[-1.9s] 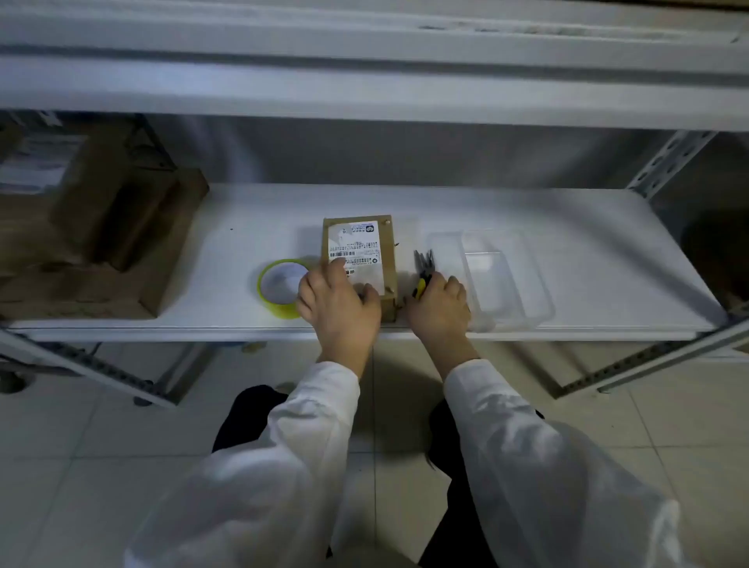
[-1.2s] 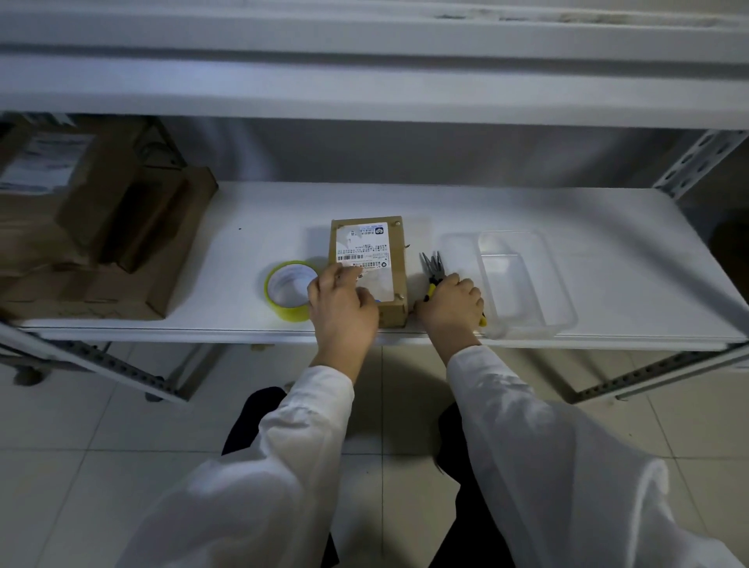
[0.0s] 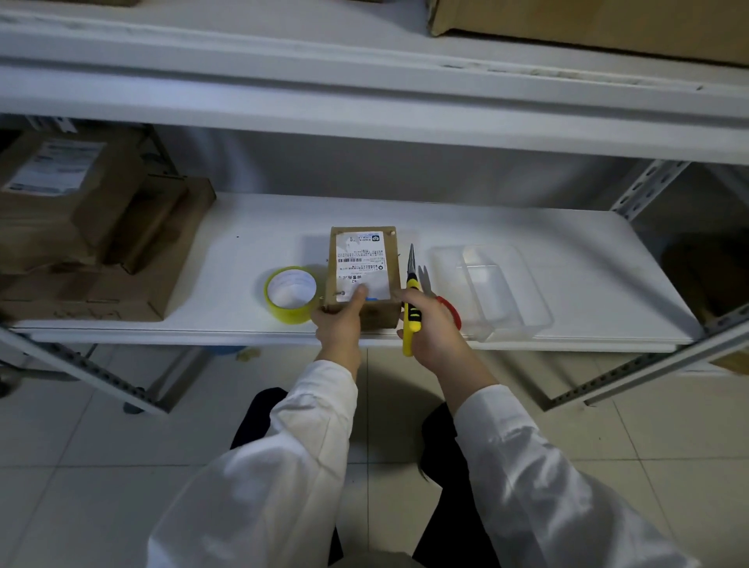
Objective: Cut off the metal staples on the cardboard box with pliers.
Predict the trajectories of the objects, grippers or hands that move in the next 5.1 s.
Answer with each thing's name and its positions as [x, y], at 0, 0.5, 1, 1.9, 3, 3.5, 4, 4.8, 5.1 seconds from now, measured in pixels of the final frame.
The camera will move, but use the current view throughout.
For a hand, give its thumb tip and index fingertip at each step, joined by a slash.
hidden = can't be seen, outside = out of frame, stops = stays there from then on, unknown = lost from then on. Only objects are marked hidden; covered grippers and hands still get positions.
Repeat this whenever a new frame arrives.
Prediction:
small cardboard box with white label: [364, 274] [342, 249] [328, 253] [331, 263] [416, 266] [429, 271] [420, 268] [401, 265] [396, 260]
yellow and black needle-nose pliers: [412, 299] [412, 282] [393, 305] [402, 307] [520, 309] [516, 319] [510, 317] [478, 311] [489, 286]
small metal nail: hidden hidden hidden [371, 270] [506, 273] hidden hidden hidden hidden
small metal nail: [393, 233] [378, 204] [362, 210] [361, 219] [460, 224] [474, 229] [464, 227] [442, 222] [437, 216]
left hand: [370, 280]/[338, 294] [350, 261]/[312, 277] [334, 264]/[313, 279] [336, 267]/[317, 285] [425, 285]/[399, 297] [439, 288]/[411, 298] [429, 286]/[403, 295] [409, 281]/[385, 292] [405, 279]/[381, 291]
right hand: [393, 294]/[393, 295] [392, 305]/[396, 278] [390, 344]/[401, 296] [401, 346]/[403, 314] [499, 334]/[508, 332] [517, 343]/[525, 326] [509, 339]/[521, 321] [478, 333]/[490, 318] [479, 314]/[500, 293]

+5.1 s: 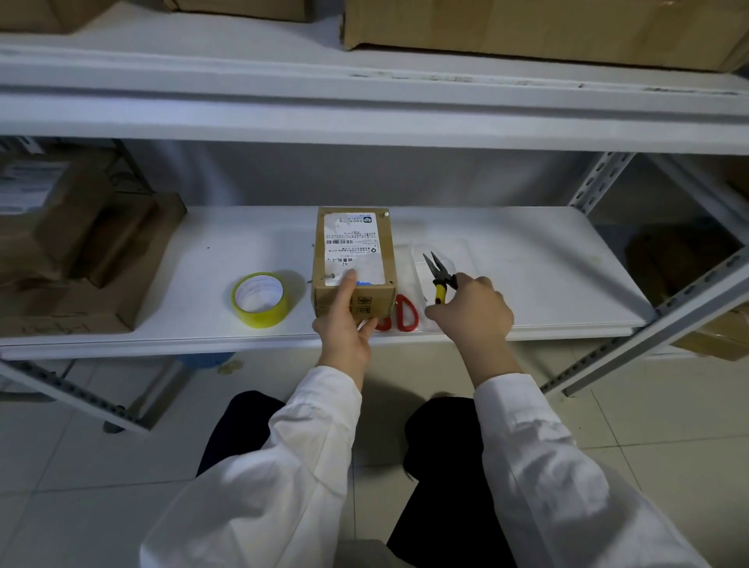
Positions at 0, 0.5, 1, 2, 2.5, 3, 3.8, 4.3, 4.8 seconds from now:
small cardboard box with white label: [353, 259] [329, 268] [313, 266] [313, 272] [313, 276] [330, 284] [333, 271] [324, 263] [338, 261]
yellow and black needle-nose pliers: [442, 279] [373, 289] [367, 289] [346, 311] [343, 313] [357, 318] [360, 307] [360, 300] [395, 279]
small metal nail: hidden hidden hidden hidden [315, 272] [321, 280] [329, 258] [323, 256] [367, 242]
small metal nail: [385, 214] [369, 232] hidden hidden hidden hidden hidden hidden hidden
left hand: [359, 275]/[341, 289] [335, 270]/[303, 302] [339, 273]/[275, 290] [320, 288]/[279, 282] [324, 298]/[291, 295] [290, 259]/[309, 303] [333, 257]/[346, 280] [328, 251]/[336, 269] [341, 260]/[346, 269]
right hand: [433, 305]/[454, 285] [374, 323]/[373, 275] [357, 324]/[361, 283] [338, 337]/[333, 301] [336, 339]/[330, 315] [351, 347]/[342, 321] [356, 336]/[347, 318] [353, 330]/[354, 318] [385, 307]/[378, 291]

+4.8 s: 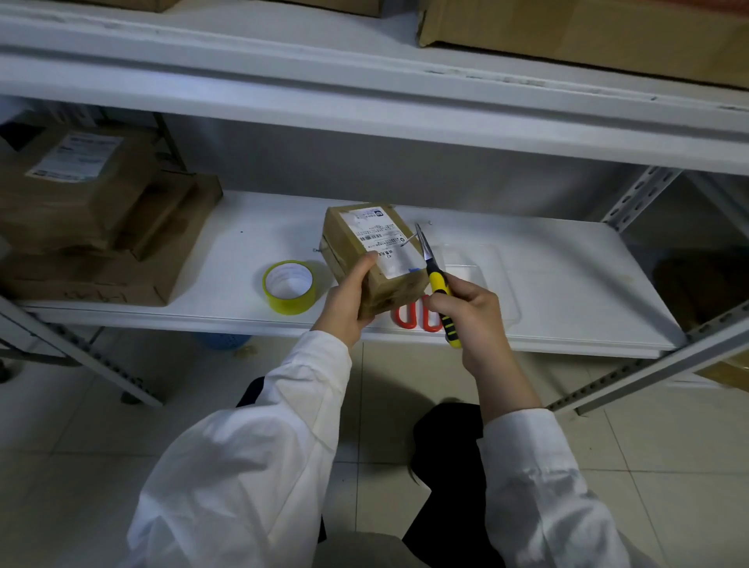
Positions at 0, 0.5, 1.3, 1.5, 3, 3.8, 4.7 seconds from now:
small cardboard box with white label: [374, 255] [393, 253] [403, 261] [398, 267] [364, 278] [370, 291] [375, 291]
yellow and black needle-nose pliers: [435, 278] [496, 305] [477, 293] [464, 287] [422, 280] [423, 276] [435, 268]
small metal nail: [411, 238] [484, 282] hidden hidden hidden hidden hidden
small metal nail: hidden [415, 203] hidden hidden hidden [399, 235] [405, 223]
left hand: [380, 254]/[380, 264] [380, 259]/[386, 255] [389, 275]/[397, 269] [382, 284]/[391, 276] [361, 283]/[351, 273] [350, 293]/[364, 284] [353, 274]/[372, 276]
right hand: [422, 304]/[417, 288] [483, 326]/[490, 328] [458, 302]/[468, 303] [442, 295]/[449, 297] [403, 309]/[428, 273] [414, 306]/[434, 265] [429, 306]/[451, 264]

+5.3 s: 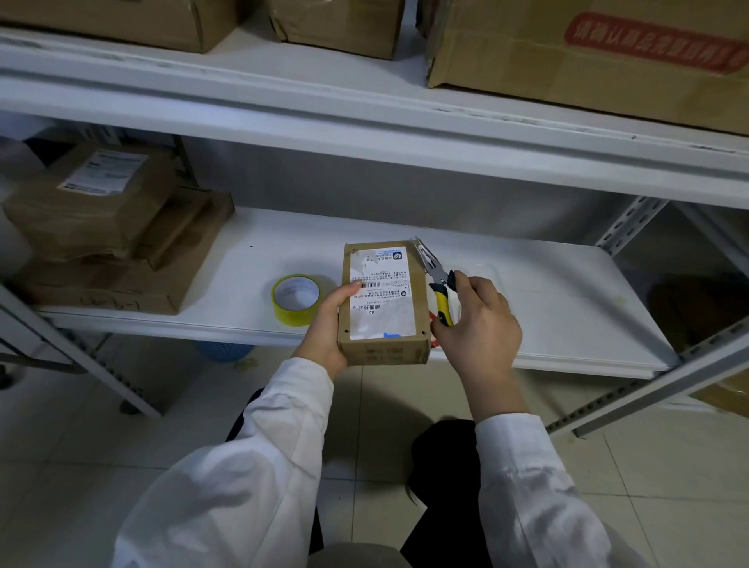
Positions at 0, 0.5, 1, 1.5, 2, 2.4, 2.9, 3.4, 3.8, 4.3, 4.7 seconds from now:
small cardboard box with white label: [385, 301] [380, 309] [391, 292] [402, 291] [390, 301] [386, 306] [388, 316] [405, 291] [386, 279] [370, 280] [368, 286]
yellow and black needle-nose pliers: [440, 282] [444, 271] [488, 302] [488, 318] [478, 289] [452, 271] [460, 276] [471, 279] [445, 278] [405, 300] [401, 301]
small metal nail: [415, 241] [421, 228] [474, 277] [473, 307] hidden hidden hidden hidden hidden hidden hidden
left hand: [365, 284]/[379, 284] [362, 288]/[380, 294] [377, 289]/[388, 285] [388, 293]/[395, 284] [393, 314]/[365, 294] [370, 327]/[357, 286] [358, 326]/[379, 299] [426, 330]/[366, 252] [407, 327]/[335, 245] [375, 330]/[324, 251] [372, 335]/[330, 254]
right hand: [434, 323]/[455, 283] [435, 305]/[456, 267] [473, 325]/[478, 319] [481, 340]/[492, 336] [465, 309]/[478, 289] [428, 288]/[441, 273] [426, 289]/[445, 275] [429, 289]/[464, 273] [414, 295]/[440, 270] [396, 325]/[400, 297] [391, 321]/[393, 292]

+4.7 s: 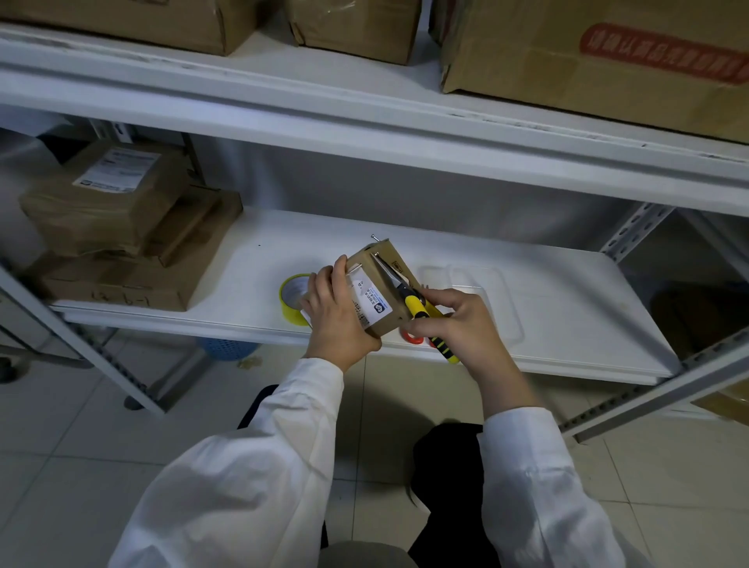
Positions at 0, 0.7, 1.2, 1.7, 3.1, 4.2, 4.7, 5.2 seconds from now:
small cardboard box with white label: [377, 287] [382, 284] [411, 289] [418, 282] [400, 304] [382, 282] stops
yellow and black needle-nose pliers: [411, 301] [427, 283] [498, 302] [494, 327] [451, 301] [428, 301] [420, 304] [417, 299]
small metal nail: [373, 253] [392, 240] [473, 261] [482, 313] hidden hidden hidden hidden
left hand: [380, 335]/[340, 254] [390, 330]/[342, 253] [418, 341]/[365, 261] [427, 334]/[374, 257] [390, 303]/[400, 290] [407, 279]/[354, 277] [409, 287]/[352, 280] [407, 279]/[354, 278]
right hand: [400, 321]/[403, 292] [414, 299]/[413, 288] [480, 310]/[484, 309] [485, 351]/[495, 358] [430, 312]/[435, 304] [413, 323]/[419, 288] [407, 326]/[409, 294] [401, 313]/[405, 290]

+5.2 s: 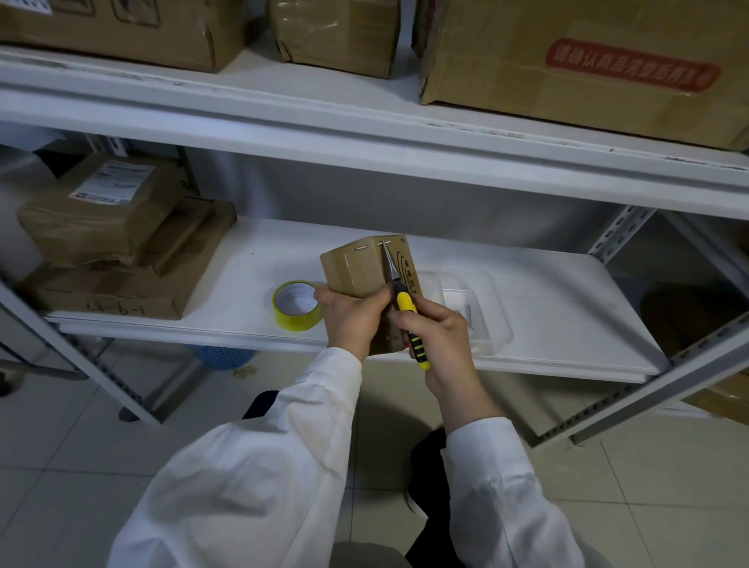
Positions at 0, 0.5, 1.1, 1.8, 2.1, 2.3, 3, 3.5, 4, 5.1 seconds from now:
small cardboard box with white label: [370, 282] [367, 281] [366, 280] [361, 275] [370, 272] [376, 277] [372, 298] [375, 294] [375, 292] [348, 279]
yellow and black needle-nose pliers: [404, 301] [401, 297] [396, 296] [397, 288] [395, 286] [403, 286] [426, 275] [419, 280] [486, 313] [443, 305]
small metal nail: [384, 242] [383, 240] [377, 241] [379, 233] [375, 232] [375, 228] [392, 220] [386, 231] [471, 278] hidden
left hand: [395, 282]/[344, 283] [393, 281]/[344, 283] [392, 283]/[343, 281] [392, 268]/[342, 277] [394, 271]/[349, 276] [384, 267]/[364, 272] [365, 278]/[336, 273] [373, 278]/[337, 268] [383, 286]/[325, 268] [356, 272]/[296, 279]
right hand: [388, 315]/[393, 292] [383, 307]/[393, 285] [383, 312]/[381, 294] [380, 297]/[386, 286] [380, 302]/[384, 285] [388, 302]/[389, 282] [406, 293]/[403, 275] [404, 296]/[399, 276] [469, 319]/[474, 315] [427, 320]/[432, 305]

